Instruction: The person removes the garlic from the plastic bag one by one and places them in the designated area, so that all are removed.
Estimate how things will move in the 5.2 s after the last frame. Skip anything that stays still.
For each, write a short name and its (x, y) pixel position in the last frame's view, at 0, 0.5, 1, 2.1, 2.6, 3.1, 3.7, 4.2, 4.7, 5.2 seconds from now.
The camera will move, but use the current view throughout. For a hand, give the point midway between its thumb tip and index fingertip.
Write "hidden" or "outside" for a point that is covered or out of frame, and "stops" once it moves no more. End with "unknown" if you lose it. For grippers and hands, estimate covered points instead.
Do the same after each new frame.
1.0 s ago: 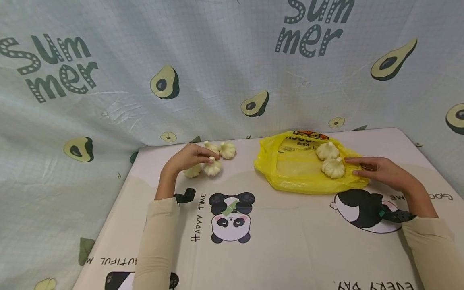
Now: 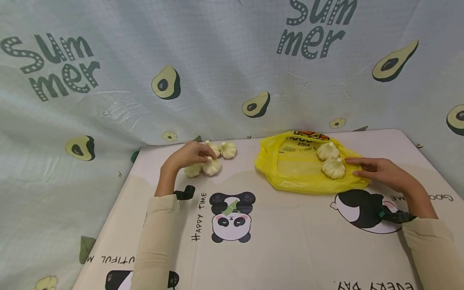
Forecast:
left hand: (210, 160) (208, 160) (209, 160) (246, 158) (269, 159) (287, 163) (307, 159) (326, 156) (334, 160) (337, 162)

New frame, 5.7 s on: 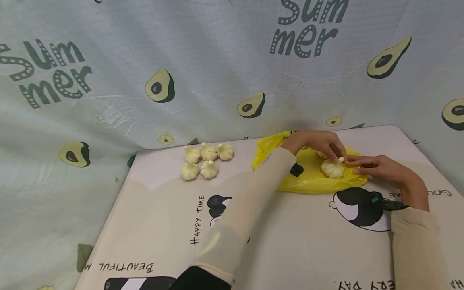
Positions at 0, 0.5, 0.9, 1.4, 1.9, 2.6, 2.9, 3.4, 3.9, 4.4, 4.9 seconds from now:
white garlic bulb: (333, 168) (334, 169) (331, 168) (322, 161) (308, 159) (301, 159) (294, 159) (277, 158) (260, 158) (246, 159) (236, 162)
left hand: (339, 161) (340, 164) (339, 164) (331, 155) (316, 154) (309, 151) (300, 149) (284, 150) (266, 150) (252, 152) (241, 155)

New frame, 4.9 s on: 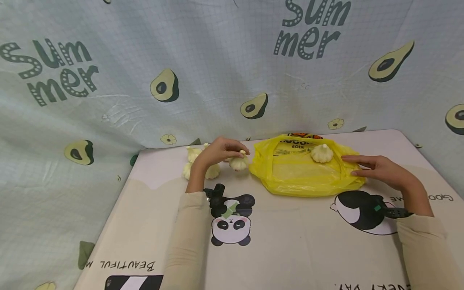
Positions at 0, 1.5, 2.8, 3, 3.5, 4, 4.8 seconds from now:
white garlic bulb: (239, 162) (232, 166) (230, 169) stops
left hand: (244, 155) (235, 159) (231, 163) stops

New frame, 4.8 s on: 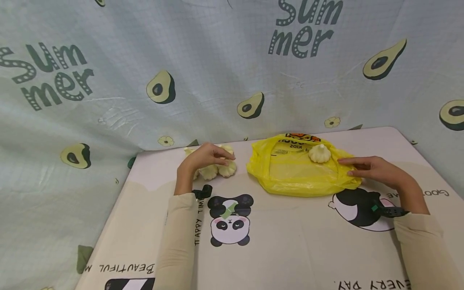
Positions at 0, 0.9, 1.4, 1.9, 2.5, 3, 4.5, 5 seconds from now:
white garlic bulb: (319, 154) (319, 154) (319, 154) (319, 154) (320, 155) (318, 156) (286, 158) (272, 160)
left hand: (229, 162) (273, 158) (297, 149) (316, 145) (322, 150) (319, 150) (290, 150) (274, 153)

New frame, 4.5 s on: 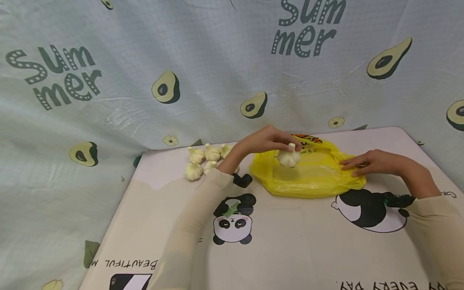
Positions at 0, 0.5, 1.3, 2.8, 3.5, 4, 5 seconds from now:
white garlic bulb: (289, 157) (275, 160) (244, 166) (201, 176) (192, 180) (189, 183) (186, 185)
left hand: (293, 150) (277, 152) (244, 160) (200, 167) (190, 172) (186, 174) (183, 177)

